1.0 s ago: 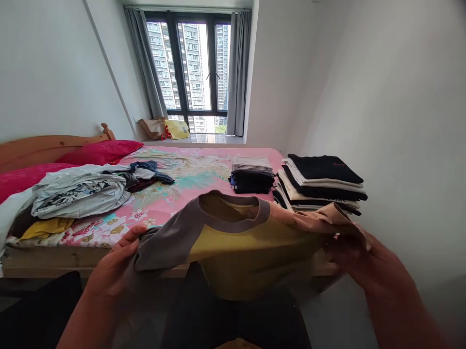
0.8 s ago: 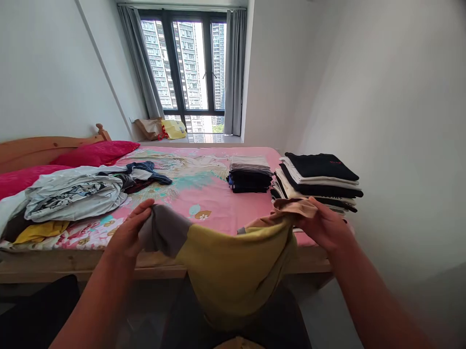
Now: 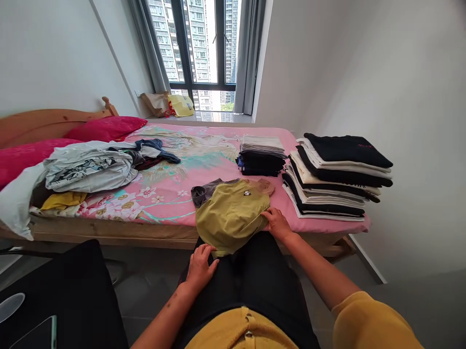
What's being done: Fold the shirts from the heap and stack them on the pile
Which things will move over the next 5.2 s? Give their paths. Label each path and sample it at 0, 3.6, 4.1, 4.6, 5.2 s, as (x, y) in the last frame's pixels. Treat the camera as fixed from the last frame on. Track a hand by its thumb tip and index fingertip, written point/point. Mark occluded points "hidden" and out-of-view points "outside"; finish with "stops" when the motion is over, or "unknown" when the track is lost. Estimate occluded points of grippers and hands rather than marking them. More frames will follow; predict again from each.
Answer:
olive green raglan T-shirt: (232, 213) hidden hidden (245, 162) (217, 212)

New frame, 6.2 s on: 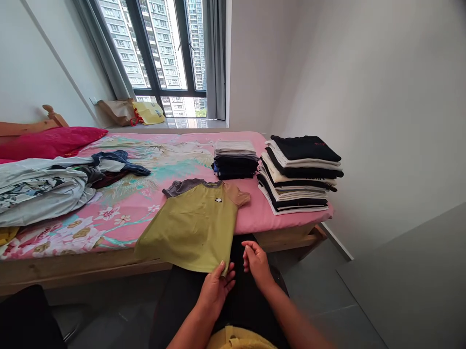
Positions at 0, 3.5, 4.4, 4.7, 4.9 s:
olive green raglan T-shirt: (198, 225) (208, 205) (212, 210) (212, 214) (213, 217)
left hand: (227, 262)/(227, 262) (160, 192)/(159, 190) (164, 240)/(159, 243) (162, 249)/(159, 245) (165, 257)/(165, 252)

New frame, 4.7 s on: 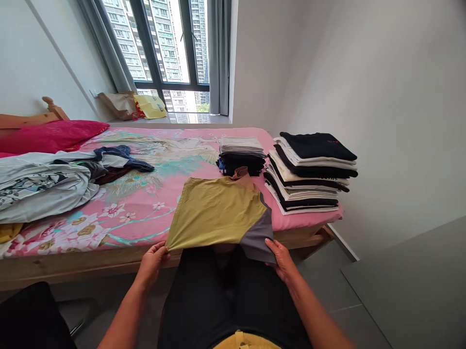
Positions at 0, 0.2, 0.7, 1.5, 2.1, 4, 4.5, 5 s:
olive green raglan T-shirt: (221, 213) (222, 216) (222, 217) (223, 218) (223, 220) (226, 235) (231, 251) (216, 172)
left hand: (169, 248)/(166, 244) (172, 256)/(171, 250) (183, 254)/(180, 259) (184, 261)/(181, 265) (182, 268)/(178, 271) (167, 280)/(168, 285) (87, 209)/(105, 198) (127, 186)/(134, 185)
right hand: (265, 241)/(265, 243) (268, 246)/(267, 246) (259, 259)/(259, 252) (281, 239)/(277, 237) (287, 259)/(289, 260) unknown

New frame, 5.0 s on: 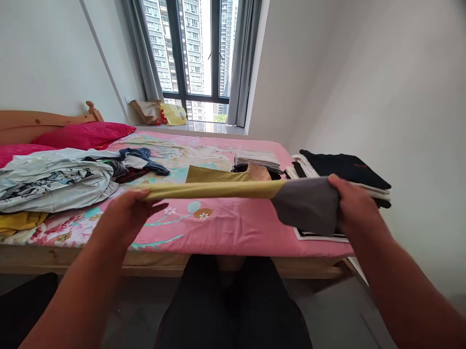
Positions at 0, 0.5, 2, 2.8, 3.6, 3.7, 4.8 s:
olive green raglan T-shirt: (240, 189) (234, 238) (233, 218) stops
left hand: (150, 193)/(157, 192) (182, 281)/(180, 287) (189, 240)/(182, 243) (182, 239)/(181, 238) (188, 242)/(183, 245) (188, 242)/(183, 244) (199, 222)/(194, 226)
right hand: (319, 191)/(312, 197) (285, 268)/(281, 271) (279, 241)/(284, 238) (286, 240)/(285, 240) (289, 230)/(292, 237) (288, 231)/(292, 238) (286, 239)/(286, 237)

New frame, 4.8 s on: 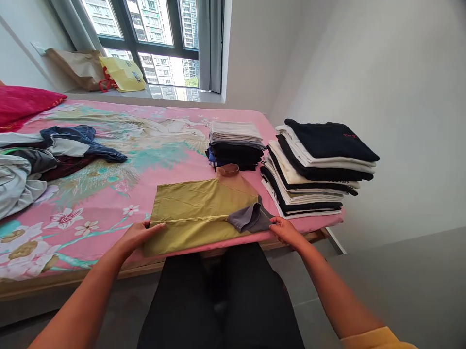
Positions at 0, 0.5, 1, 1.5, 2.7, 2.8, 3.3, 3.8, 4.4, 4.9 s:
left hand: (166, 225)/(161, 229) (158, 242)/(149, 247) (156, 248)/(148, 255) (155, 248)/(150, 255) (153, 250)/(153, 255) (150, 246)/(146, 248) (235, 230)/(246, 221) (233, 213)/(227, 210) (180, 233)/(178, 231) (170, 237)/(166, 239)
right hand: (270, 226)/(269, 222) (267, 228)/(271, 229) (266, 227)/(272, 231) (266, 227)/(273, 233) (267, 226)/(272, 233) (267, 225)/(272, 232) (267, 222)/(271, 230) (271, 228)/(272, 227) (273, 221)/(270, 221) (231, 226)/(226, 220)

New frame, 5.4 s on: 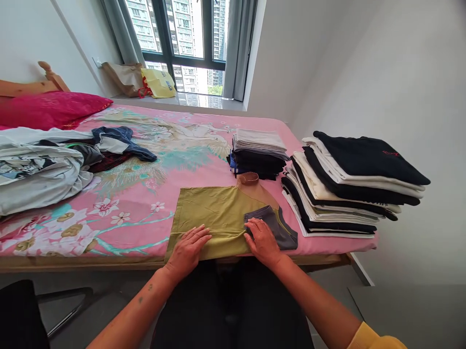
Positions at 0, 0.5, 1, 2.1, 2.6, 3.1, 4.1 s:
olive green raglan T-shirt: (228, 219) (228, 220) (224, 221) (225, 219) (231, 212) (233, 210) (229, 216)
left hand: (199, 245)/(212, 237) (220, 233)/(224, 221) (198, 197)/(191, 187) (268, 216)/(267, 208) (276, 208)/(270, 207) (276, 201)/(272, 207) (261, 227)/(263, 215)
right hand: (247, 233)/(244, 224) (251, 234)/(252, 219) (251, 233)/(252, 217) (298, 241)/(294, 236) (295, 237)/(293, 237) (297, 235)/(297, 242) (269, 225)/(261, 217)

